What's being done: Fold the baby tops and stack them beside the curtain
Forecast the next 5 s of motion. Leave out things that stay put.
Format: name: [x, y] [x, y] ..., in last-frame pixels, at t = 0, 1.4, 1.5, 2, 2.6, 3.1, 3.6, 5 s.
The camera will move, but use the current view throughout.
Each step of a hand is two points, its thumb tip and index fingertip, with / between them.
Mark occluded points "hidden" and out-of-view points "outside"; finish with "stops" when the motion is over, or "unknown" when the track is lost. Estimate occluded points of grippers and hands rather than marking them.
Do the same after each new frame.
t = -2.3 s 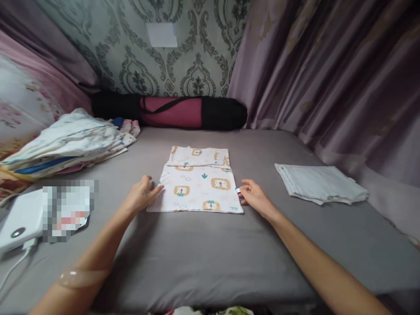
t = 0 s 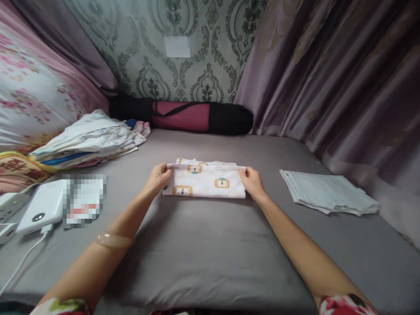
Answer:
left hand: [172, 169]/[172, 174] [177, 161]/[174, 164] [176, 161]/[174, 164] [204, 175]/[202, 164] [206, 178]/[203, 165] [194, 172]/[191, 163] [178, 163]/[180, 160] [169, 160]/[171, 158]
right hand: [240, 171]/[238, 174] [236, 167]/[239, 171] [236, 167]/[239, 171] [210, 176]/[207, 166] [209, 178]/[208, 166] [197, 173]/[199, 162] [188, 171]/[192, 161] [185, 166]/[188, 156]

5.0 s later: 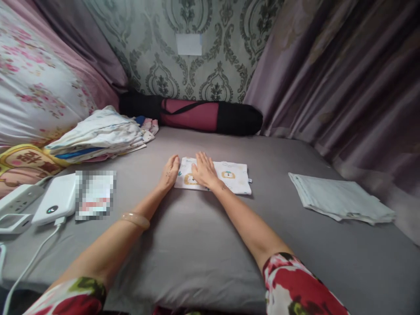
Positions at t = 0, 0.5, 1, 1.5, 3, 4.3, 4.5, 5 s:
left hand: [178, 158]/[180, 155] [211, 173]/[212, 164] [206, 173]/[203, 162] [197, 171]/[192, 161] [212, 179]/[213, 168] [211, 169]/[213, 162] [212, 168]/[213, 163] [199, 162]/[197, 160]
right hand: [194, 164]/[197, 154] [213, 173]/[213, 163] [226, 173]/[230, 164] [232, 174]/[237, 166] [215, 180]/[213, 169] [220, 171]/[218, 162] [220, 169]/[217, 163] [232, 167]/[230, 164]

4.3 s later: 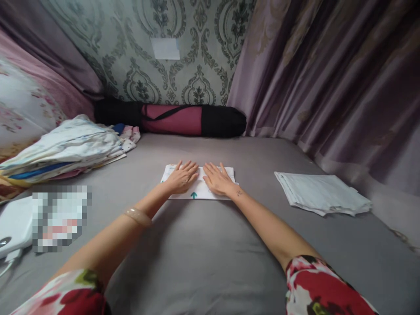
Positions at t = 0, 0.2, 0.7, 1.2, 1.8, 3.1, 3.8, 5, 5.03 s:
white lion-print baby top: [198, 182] [198, 182] [198, 183] [200, 174] [203, 189] stops
left hand: [196, 175]/[198, 168] [196, 174]/[198, 168] [183, 170]/[182, 167] [179, 159]/[180, 157] [167, 206]/[181, 203] [191, 180]/[188, 171] [174, 182]/[175, 175] [159, 175]/[165, 172] [159, 175]/[165, 172]
right hand: [205, 177]/[203, 168] [205, 175]/[202, 168] [218, 172]/[216, 169] [227, 163]/[225, 162] [246, 206]/[228, 203] [216, 180]/[219, 170] [225, 180]/[229, 172] [168, 184]/[171, 174] [168, 185]/[171, 174]

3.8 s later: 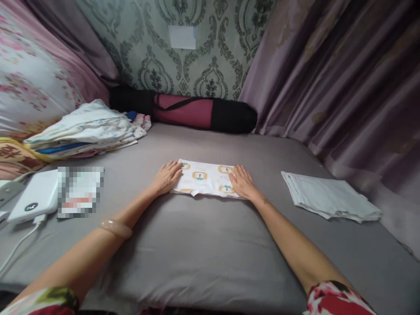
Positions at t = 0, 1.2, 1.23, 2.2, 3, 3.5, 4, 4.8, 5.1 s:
left hand: [182, 171]/[183, 164] [168, 163]/[174, 160] [168, 163]/[174, 160] [167, 163]/[172, 163] [169, 167]/[172, 165] [198, 173]/[203, 163] [203, 175]/[204, 167] [193, 173]/[191, 164] [193, 174]/[190, 165]
right hand: [231, 174]/[235, 167] [175, 172]/[179, 163] [175, 173]/[179, 164] [172, 186]/[169, 185] [180, 188]/[170, 186] [205, 175]/[207, 165] [205, 176]/[205, 167] [226, 176]/[232, 167] [225, 177]/[230, 168]

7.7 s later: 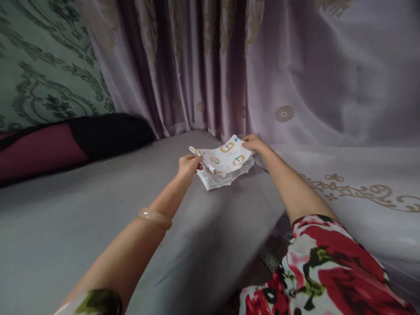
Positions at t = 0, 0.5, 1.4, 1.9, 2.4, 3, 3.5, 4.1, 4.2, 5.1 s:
white lion-print baby top: [222, 159] [227, 158] [223, 161] [221, 162] [173, 194] stops
left hand: [204, 157]/[202, 160] [209, 166]/[208, 168] [212, 171]/[209, 175] [207, 173]/[209, 182] [205, 173]/[208, 179] [136, 197]/[137, 199] outside unknown
right hand: [244, 147]/[241, 144] [247, 147]/[246, 145] [246, 152]/[245, 151] [242, 153]/[242, 153] [226, 155]/[228, 153] [206, 169]/[204, 165] [177, 179]/[177, 166] [125, 229]/[131, 210] [123, 230]/[130, 210] [123, 230]/[127, 211]

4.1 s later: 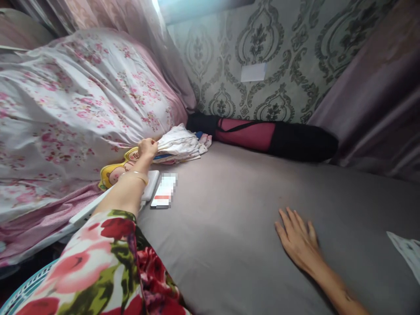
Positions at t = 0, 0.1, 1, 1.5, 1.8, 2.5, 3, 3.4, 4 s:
white baby top with blue trim: [175, 139] [174, 139] [176, 139] [233, 158] [277, 203] [274, 231] [278, 224] [281, 222] [280, 226]
left hand: [158, 143]/[157, 145] [156, 145]/[154, 145] [164, 133]/[163, 132] [247, 134]/[243, 134] [301, 159]/[294, 158] [312, 205]/[306, 204] [267, 209]/[264, 204] [262, 190]/[256, 191] [268, 190]/[262, 191]
right hand: [279, 225]/[280, 212] [278, 225]/[280, 212] [277, 225]/[280, 211] [282, 212]/[285, 198] [312, 195]/[328, 184] [313, 226]/[313, 204] [300, 191]/[292, 193] [323, 192]/[311, 193] [324, 201]/[314, 207]

